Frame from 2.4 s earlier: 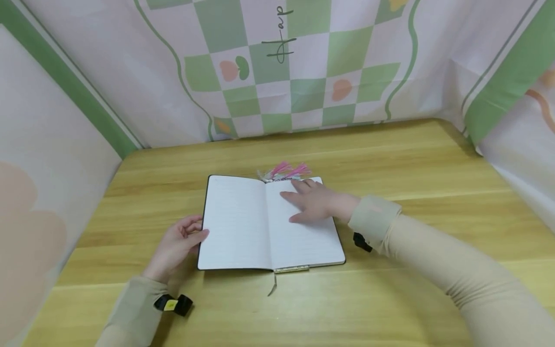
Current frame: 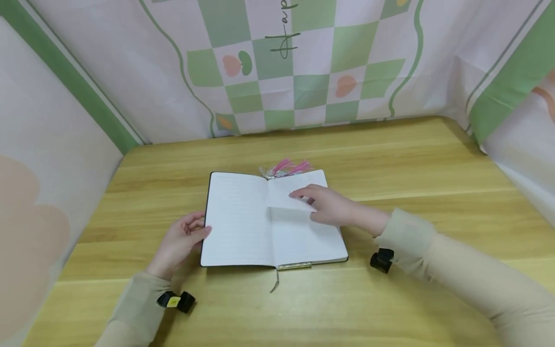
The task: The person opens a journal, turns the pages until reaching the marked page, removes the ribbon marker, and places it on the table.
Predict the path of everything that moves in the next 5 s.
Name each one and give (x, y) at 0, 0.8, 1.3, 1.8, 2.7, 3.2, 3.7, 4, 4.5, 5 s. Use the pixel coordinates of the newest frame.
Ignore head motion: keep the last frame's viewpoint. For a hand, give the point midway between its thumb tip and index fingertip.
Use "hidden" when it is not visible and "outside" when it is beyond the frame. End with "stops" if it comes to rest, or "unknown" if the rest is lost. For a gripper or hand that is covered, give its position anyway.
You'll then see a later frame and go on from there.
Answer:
right hand: (313, 204) (282, 196) (260, 231) (256, 234) (290, 217) (310, 197) (313, 191) (314, 193) (318, 198) (302, 187)

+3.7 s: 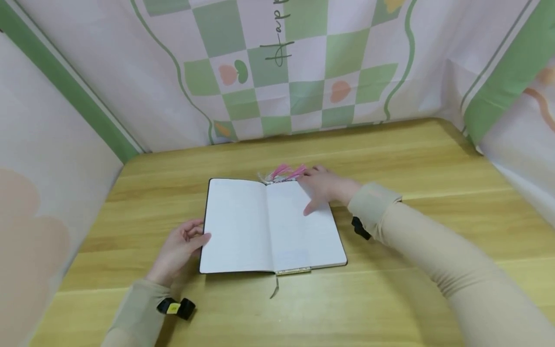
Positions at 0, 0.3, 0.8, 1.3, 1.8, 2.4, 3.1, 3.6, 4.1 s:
right hand: (311, 195) (312, 197) (315, 201) (299, 192) (272, 235) (262, 241) (309, 188) (310, 197) (303, 203)

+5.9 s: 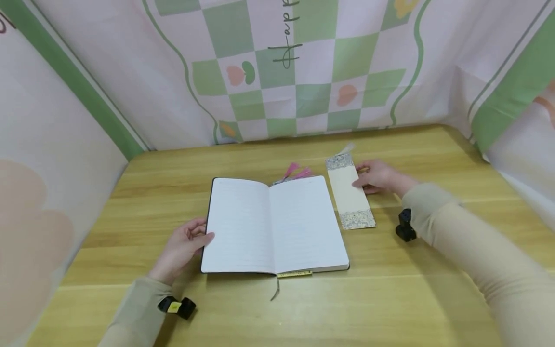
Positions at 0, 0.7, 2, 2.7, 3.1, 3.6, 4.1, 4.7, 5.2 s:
right hand: (364, 178) (366, 180) (311, 195) (307, 198) (312, 199) (312, 201) (326, 190) (322, 186) (305, 186)

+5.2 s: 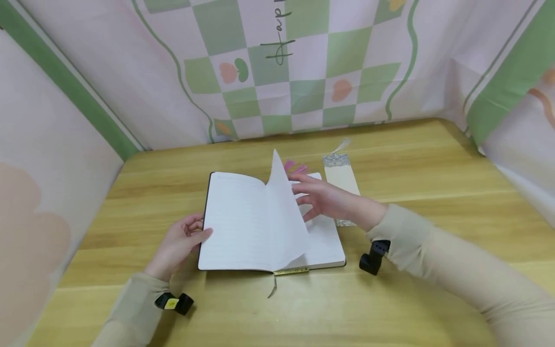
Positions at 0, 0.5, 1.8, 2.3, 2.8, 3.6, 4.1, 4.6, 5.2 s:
right hand: (300, 183) (276, 212) (270, 243) (300, 215) (306, 197) (308, 197) (310, 201) (319, 185) (311, 179)

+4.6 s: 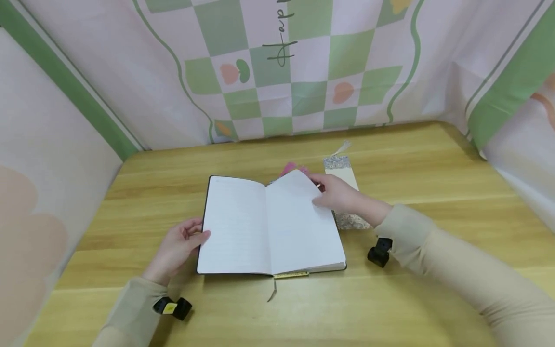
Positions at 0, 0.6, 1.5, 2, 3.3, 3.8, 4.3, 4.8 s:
right hand: (320, 187) (312, 181) (272, 216) (260, 237) (302, 210) (312, 196) (312, 198) (322, 201)

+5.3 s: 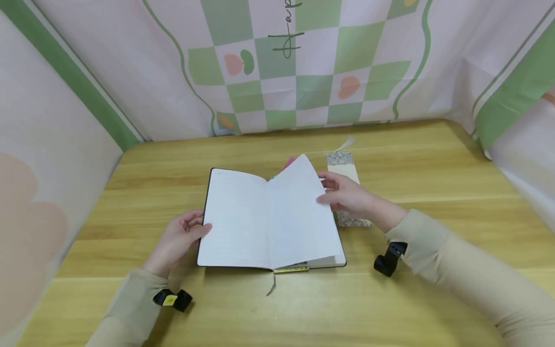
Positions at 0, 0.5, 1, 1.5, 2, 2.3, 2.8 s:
right hand: (326, 187) (302, 183) (267, 225) (259, 237) (267, 222) (307, 181) (311, 186)

